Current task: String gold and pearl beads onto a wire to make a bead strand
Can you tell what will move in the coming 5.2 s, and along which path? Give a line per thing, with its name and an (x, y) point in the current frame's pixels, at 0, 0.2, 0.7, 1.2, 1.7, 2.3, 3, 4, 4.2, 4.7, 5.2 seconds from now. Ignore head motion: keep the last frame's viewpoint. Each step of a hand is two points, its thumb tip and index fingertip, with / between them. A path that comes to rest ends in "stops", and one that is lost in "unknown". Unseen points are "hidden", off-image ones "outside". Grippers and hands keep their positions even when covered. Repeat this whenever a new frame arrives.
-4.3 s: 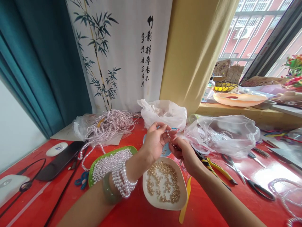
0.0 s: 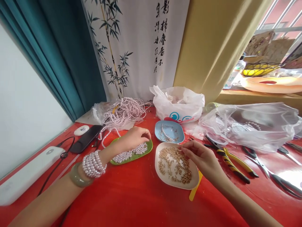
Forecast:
left hand: (149, 139)/(151, 141) (144, 143)/(147, 145) (147, 143)/(148, 144) (180, 143)/(179, 140) (180, 145)/(180, 142) (182, 146)/(182, 143) (183, 145)/(181, 145) (185, 149)/(184, 147) (184, 149)/(184, 147) (183, 147)/(182, 145) (180, 145)/(181, 142)
right hand: (182, 149)/(182, 151) (183, 147)/(182, 148) (183, 148)/(182, 152) (184, 149)/(185, 154) (184, 150)/(186, 155) (184, 152)/(186, 156) (184, 151)/(187, 157) (185, 147)/(184, 150) (183, 148)/(183, 150) (185, 148)/(185, 150) (187, 149)/(186, 152)

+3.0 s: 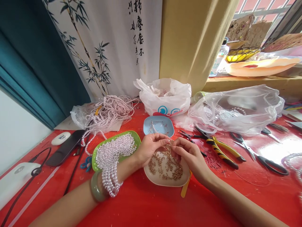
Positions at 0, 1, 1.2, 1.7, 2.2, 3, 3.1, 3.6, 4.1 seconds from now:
right hand: (172, 147)/(176, 152) (172, 143)/(172, 145) (171, 143)/(171, 145) (173, 143)/(174, 145) (175, 144)/(174, 147) (174, 146)/(172, 149) (174, 146)/(172, 149) (173, 146)/(172, 148) (171, 145)/(171, 146)

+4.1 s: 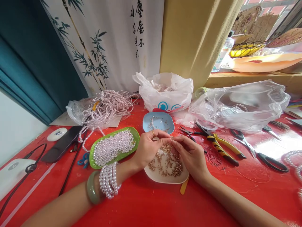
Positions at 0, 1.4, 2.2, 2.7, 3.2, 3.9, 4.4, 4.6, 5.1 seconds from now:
left hand: (171, 139)/(170, 138) (162, 147)/(164, 149) (166, 135)/(165, 134) (167, 136)/(166, 135) (168, 137)/(168, 135) (133, 137)/(136, 137) (141, 131)/(142, 132) (159, 133)/(159, 132) (164, 136)/(163, 133)
right hand: (172, 141)/(171, 143) (175, 140)/(174, 138) (173, 144)/(172, 146) (171, 145)/(172, 150) (171, 145)/(171, 148) (172, 141)/(171, 142) (172, 142)/(171, 144) (171, 144)/(171, 146) (171, 145)/(170, 150)

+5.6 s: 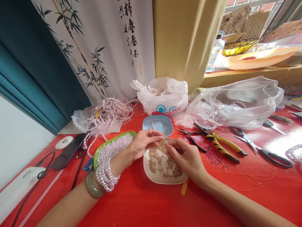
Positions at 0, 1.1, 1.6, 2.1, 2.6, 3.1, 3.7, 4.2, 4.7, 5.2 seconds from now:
left hand: (163, 139)/(161, 136) (164, 139)/(163, 137) (164, 141)/(163, 138) (165, 141)/(163, 138) (166, 143)/(165, 138) (154, 146)/(160, 149) (155, 150)/(156, 153) (155, 149)/(156, 152) (165, 140)/(164, 141) (165, 139)/(164, 139)
right hand: (168, 146)/(169, 151) (168, 145)/(168, 149) (168, 145)/(167, 147) (168, 145)/(165, 146) (168, 144)/(166, 145) (169, 143)/(168, 140) (169, 143)/(168, 142) (172, 144)/(169, 144) (171, 147)/(168, 148) (171, 147)/(169, 151)

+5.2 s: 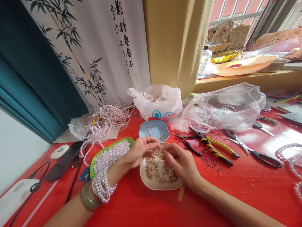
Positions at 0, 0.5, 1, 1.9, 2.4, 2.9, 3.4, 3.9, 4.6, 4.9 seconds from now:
left hand: (160, 145)/(159, 145) (160, 145)/(159, 145) (160, 145)/(160, 144) (125, 146)/(130, 147) (128, 152)/(131, 152) (151, 139)/(151, 136) (161, 142)/(161, 139) (160, 141)/(161, 139) (162, 144)/(161, 141) (163, 145)/(162, 144)
right hand: (166, 152)/(164, 156) (166, 153)/(164, 155) (165, 152)/(163, 153) (164, 149)/(164, 148) (165, 148)/(164, 148) (166, 150)/(165, 149) (167, 149)/(165, 151) (165, 149)/(163, 151) (165, 150)/(163, 153) (167, 154)/(164, 155)

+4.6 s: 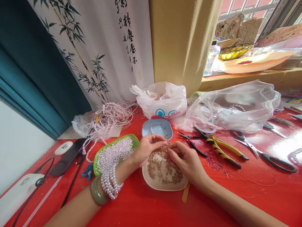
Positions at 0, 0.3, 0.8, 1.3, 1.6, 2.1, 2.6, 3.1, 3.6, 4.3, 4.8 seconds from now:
thin beading wire: (167, 144) (167, 144) (167, 145) (168, 145) (167, 147) (167, 146) (167, 146) (165, 133) (171, 127) (174, 127) (173, 131)
left hand: (166, 143)/(165, 141) (167, 145)/(166, 143) (167, 145)/(166, 145) (167, 147)/(166, 145) (168, 150)/(166, 147) (168, 150)/(165, 146) (167, 146)/(166, 146) (160, 133)/(160, 133) (171, 127)/(176, 129) (166, 144)/(167, 143) (161, 159)/(165, 161)
right hand: (169, 150)/(167, 153) (171, 154)/(168, 155) (171, 153)/(168, 154) (171, 152)/(167, 154) (169, 151)/(167, 154) (168, 150)/(166, 152) (168, 150)/(165, 149) (172, 141)/(166, 136) (175, 131)/(168, 131) (181, 127)/(176, 126) (177, 133)/(174, 133)

